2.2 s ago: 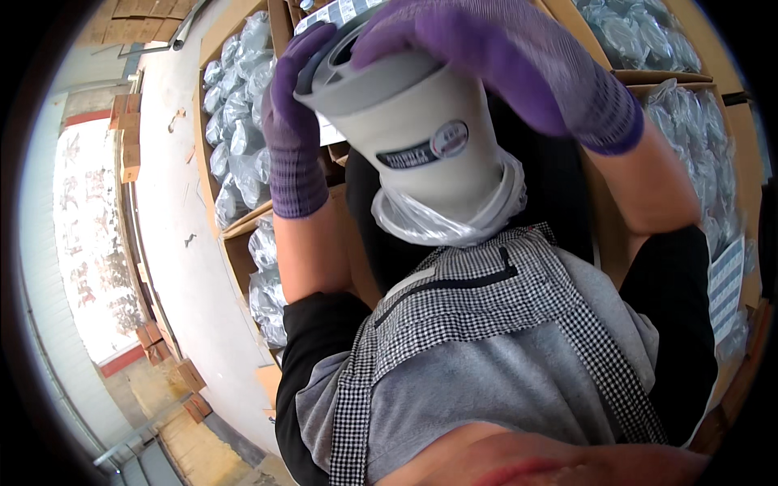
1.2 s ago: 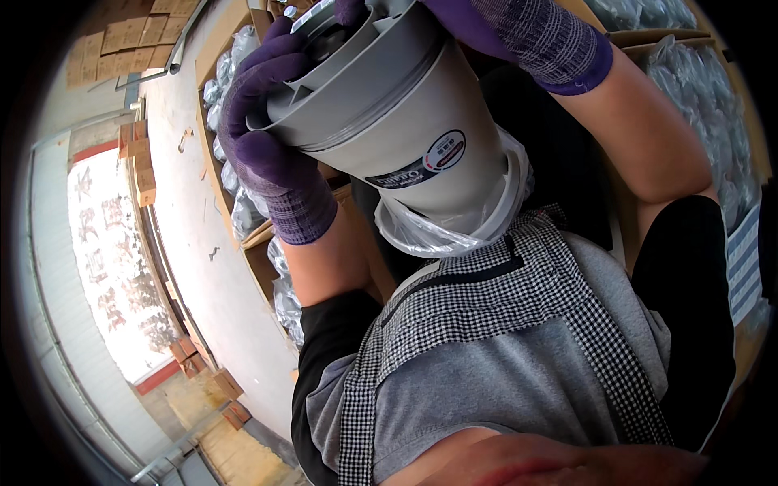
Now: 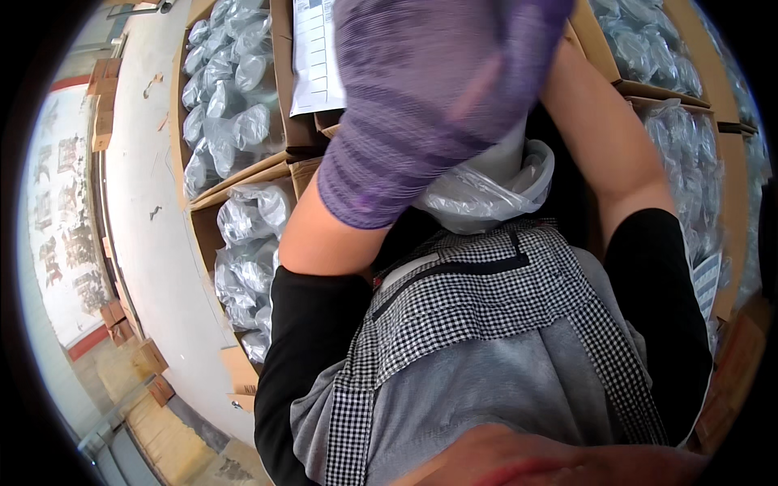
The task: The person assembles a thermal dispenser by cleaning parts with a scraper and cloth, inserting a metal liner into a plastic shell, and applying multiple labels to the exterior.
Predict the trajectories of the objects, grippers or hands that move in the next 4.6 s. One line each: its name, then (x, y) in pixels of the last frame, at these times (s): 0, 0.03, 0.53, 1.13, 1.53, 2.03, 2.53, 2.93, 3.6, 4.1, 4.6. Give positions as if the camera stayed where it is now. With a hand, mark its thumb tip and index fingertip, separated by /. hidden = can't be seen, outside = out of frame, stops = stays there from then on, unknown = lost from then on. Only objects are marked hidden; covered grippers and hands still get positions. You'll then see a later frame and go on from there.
beige thermos body in plastic bag: (486, 164) (493, 168) (471, 105) (479, 119) (463, 120) (461, 167) (450, 222) (464, 211) (445, 169) (522, 137) (402, 160)
gray thermos top collar: (477, 10) (477, 10) (472, 0) (514, 5) (494, 9) (500, 52) (529, 185) (536, 192) (510, 75) (593, 48) (430, 24)
small metal scraper: hidden hidden hidden hidden hidden hidden (357, 68) (357, 68) (357, 68) (360, 51) outside
left hand: outside outside outside outside outside (496, 76)/(480, 36) (540, 118)/(577, 101) (545, 136)/(581, 121) (492, 114)/(518, 97) (478, 73)/(480, 57) (431, 73)/outside
right hand: outside outside outside outside outside outside/(479, 5) (610, 208)/(532, 185) (588, 192)/(521, 179) outside (379, 46)/(378, 41) outside

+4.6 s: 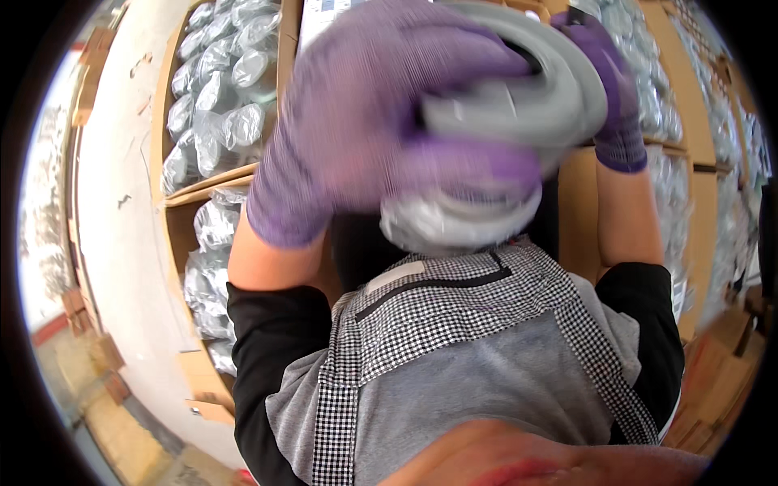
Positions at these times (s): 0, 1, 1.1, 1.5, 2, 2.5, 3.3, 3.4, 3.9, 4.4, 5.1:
beige thermos body in plastic bag: (462, 204) (447, 144) (446, 144) (407, 140) (397, 136) (478, 152) (446, 149) (454, 154) (462, 159) (475, 169) (452, 156)
gray thermos top collar: (517, 85) (475, 51) (477, 51) (421, 29) (411, 30) (528, 69) (477, 45) (489, 49) (501, 48) hidden hidden
small metal scraper: (576, 17) (549, 134) (549, 133) (609, 133) (536, 140) hidden hidden hidden (537, 108) (534, 108) (607, 140)
blue and white barcode label: hidden hidden hidden hidden hidden hidden (473, 100) (481, 106) (490, 101) (498, 108) (608, 143)
left hand: (505, 130)/(510, 39) (471, 53)/(466, 26) (478, 52)/(470, 27) (381, 31)/(396, 14) (311, 41)/outside outside/(515, 22) (482, 20)/(430, 50) (487, 21)/(437, 48) (469, 46)/(468, 23) (498, 32)/(434, 56) (465, 20)/(421, 45)
right hand: (575, 46)/(553, 35) (513, 140)/(520, 126) (505, 148)/(517, 140) (618, 156)/(600, 165) (545, 148)/(544, 160) (650, 98)/(608, 58) (559, 79)/(543, 68) (524, 124)/(523, 99) (491, 119)/(500, 106) (505, 133)/(500, 121) (617, 142)/(609, 135)

